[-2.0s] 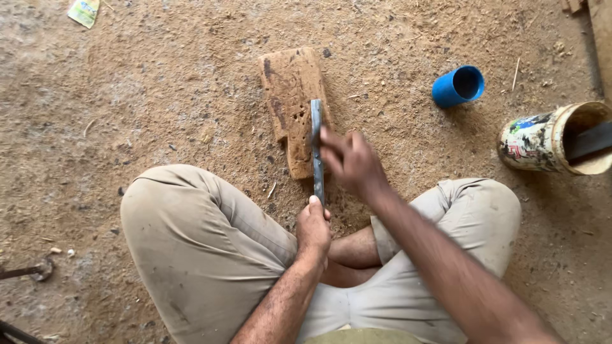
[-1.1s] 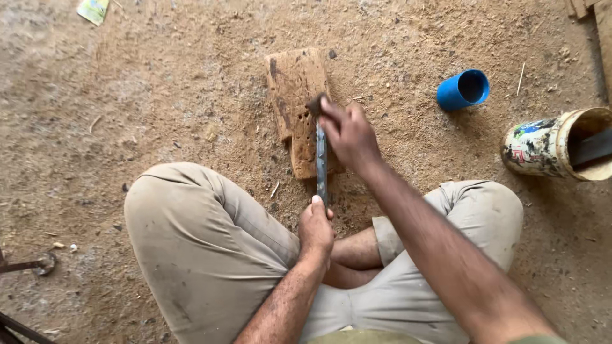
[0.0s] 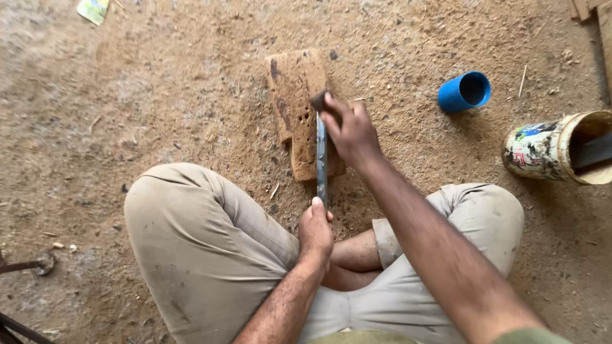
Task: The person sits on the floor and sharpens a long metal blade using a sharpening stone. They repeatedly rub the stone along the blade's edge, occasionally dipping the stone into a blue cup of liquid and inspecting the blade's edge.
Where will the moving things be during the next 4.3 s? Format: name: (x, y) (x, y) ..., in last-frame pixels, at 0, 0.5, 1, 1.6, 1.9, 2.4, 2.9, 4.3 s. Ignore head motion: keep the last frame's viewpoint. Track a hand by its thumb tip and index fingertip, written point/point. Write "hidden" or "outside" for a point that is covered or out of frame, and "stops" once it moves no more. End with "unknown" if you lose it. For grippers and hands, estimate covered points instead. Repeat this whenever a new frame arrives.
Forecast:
long metal blade: (321, 164) (320, 159) (321, 158) (322, 167) (322, 164) (321, 163) (319, 166) (324, 225)
dark sharpening stone: (322, 102) (321, 174) (322, 176) (319, 148) (324, 132) (327, 188) (320, 148) (371, 220)
left hand: (315, 199)/(329, 218) (314, 199)/(329, 217) (314, 200)/(329, 216) (314, 200)/(329, 218) (316, 198)/(330, 216) (315, 198)/(330, 216) (314, 198)/(329, 216) (350, 269)/(364, 262)
right hand: (327, 120)/(334, 102) (331, 190)/(330, 168) (329, 191)/(329, 170) (326, 168)/(328, 148) (330, 155)/(332, 140) (330, 201)/(330, 180) (327, 168)/(329, 147) (345, 261)/(360, 208)

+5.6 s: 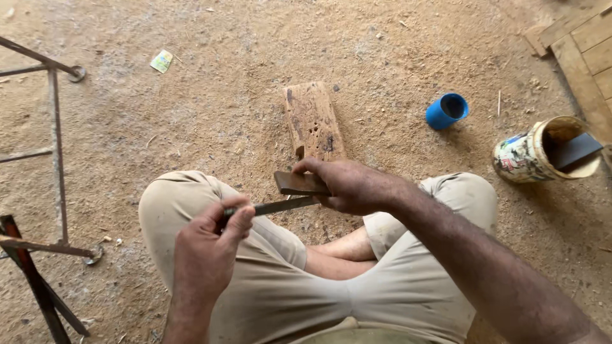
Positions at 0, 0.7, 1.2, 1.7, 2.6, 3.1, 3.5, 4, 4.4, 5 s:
long metal blade: (282, 205) (283, 167) (297, 165) (298, 162) (296, 161) (294, 161) (300, 157) (300, 154) (294, 161) (296, 158)
dark sharpening stone: (300, 183) (322, 166) (317, 138) (325, 129) (316, 137) (309, 143) (293, 167) (296, 166) (307, 146) (286, 175)
left hand: (248, 214)/(247, 209) (262, 192)/(254, 190) (276, 204)/(264, 208) (273, 203)/(262, 206) (272, 200)/(261, 201) stops
right hand: (314, 199)/(296, 172) (320, 184)/(323, 152) (323, 151)/(324, 135) (327, 141)/(330, 124) (321, 150)/(322, 139) (314, 156)/(315, 140) (298, 183)/(291, 165) (298, 177)/(299, 155) (311, 162)/(312, 146) (292, 185)/(291, 164)

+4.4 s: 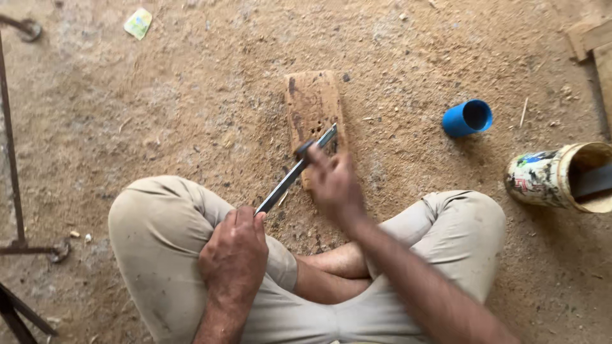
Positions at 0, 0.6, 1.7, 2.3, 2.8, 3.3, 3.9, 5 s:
long metal blade: (292, 176) (295, 171) (300, 161) (296, 171) (297, 171) (293, 174) (295, 167) (299, 166)
dark sharpening stone: (308, 152) (281, 190) (292, 172) (282, 186) (284, 184) (300, 156) (285, 181) (288, 171)
right hand: (311, 173)/(313, 152) (287, 203)/(288, 176) (298, 188)/(301, 161) (290, 201)/(289, 174) (290, 199)/(291, 171) (307, 177)/(309, 155) (295, 198)/(297, 171) (297, 194)/(295, 171)

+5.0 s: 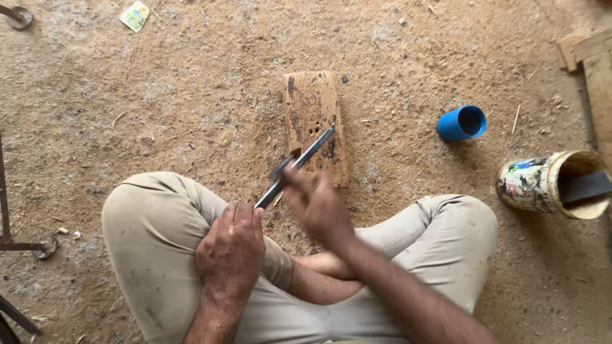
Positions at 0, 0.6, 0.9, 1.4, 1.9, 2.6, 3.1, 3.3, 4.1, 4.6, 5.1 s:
dark sharpening stone: (284, 171) (278, 187) (333, 123) (328, 128) (311, 144) (332, 125) (330, 129) (320, 133) (280, 181) (284, 187) (350, 136)
right hand: (292, 194)/(291, 172) (286, 200)/(288, 174) (336, 132)/(342, 114) (330, 142)/(336, 123) (314, 163)/(316, 144) (332, 139)/(341, 121) (331, 142)/(337, 123) (323, 149)/(328, 132) (291, 196)/(289, 176) (283, 200)/(286, 168) (348, 154)/(357, 138)

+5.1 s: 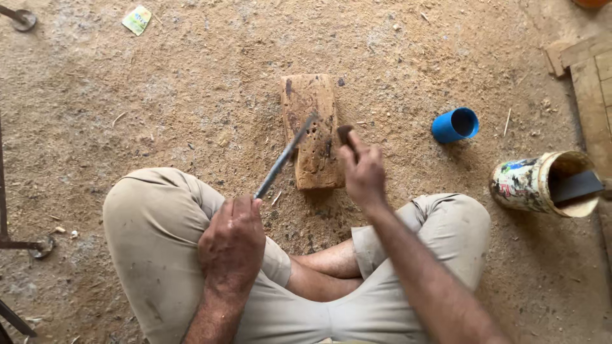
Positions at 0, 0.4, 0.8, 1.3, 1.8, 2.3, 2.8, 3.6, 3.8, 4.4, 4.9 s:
long metal blade: (283, 160) (301, 165) (298, 189) (332, 164) (327, 159) (327, 158) (327, 158) (325, 153) (323, 155) (313, 156) (314, 158)
dark sharpening stone: (346, 137) (322, 169) (320, 166) (320, 166) (320, 166) (320, 166) (320, 166) (320, 166) (320, 166) (327, 171) (462, 135)
left hand: (257, 202)/(249, 204) (263, 207)/(254, 208) (254, 180)/(268, 171) (331, 211)/(325, 210) (320, 206)/(324, 207) (319, 207)/(320, 207) (320, 207)/(321, 208) (322, 203)/(320, 204) (317, 197)/(320, 206) (295, 188)/(305, 200) (304, 194)/(309, 210)
right hand: (344, 153)/(353, 137) (329, 171)/(358, 138) (358, 196)/(358, 189) (333, 186)/(330, 187) (335, 183)/(327, 183) (332, 184)/(326, 183) (328, 189)/(325, 184) (328, 190)/(322, 183) (329, 188)/(323, 182) (328, 188)/(336, 169) (465, 124)/(449, 127)

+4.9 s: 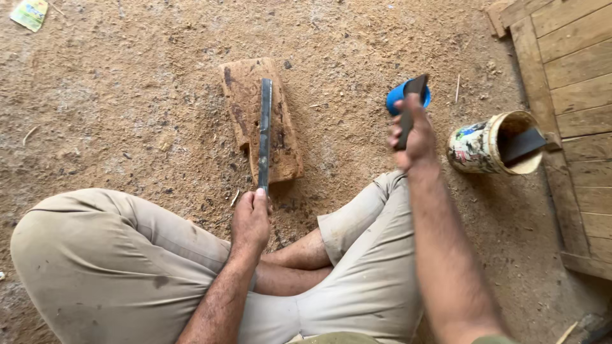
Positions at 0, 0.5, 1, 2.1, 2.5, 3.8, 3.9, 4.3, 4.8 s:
long metal blade: (264, 151) (265, 152) (266, 153) (267, 150) (269, 145) (269, 136) (268, 135) (270, 143) (272, 140)
dark sharpening stone: (411, 110) (417, 90) (377, 94) (348, 114) (295, 149) (262, 73) (261, 74) (272, 103) (268, 152)
blue plastic cup: (404, 98) (404, 98) (364, 103) (341, 111) stops
left hand: (258, 191)/(267, 207) (259, 196)/(270, 206) (260, 198)/(270, 207) (266, 192)/(278, 200) (266, 183)/(280, 194) (263, 182)/(280, 197) stops
right hand: (412, 98)/(398, 102) (405, 108)/(428, 94) (371, 111)/(382, 96) (356, 133)/(358, 106) (298, 171)/(297, 141) (263, 83)/(267, 63) (264, 91)/(267, 70) (278, 122)/(278, 107) (273, 168)/(270, 144)

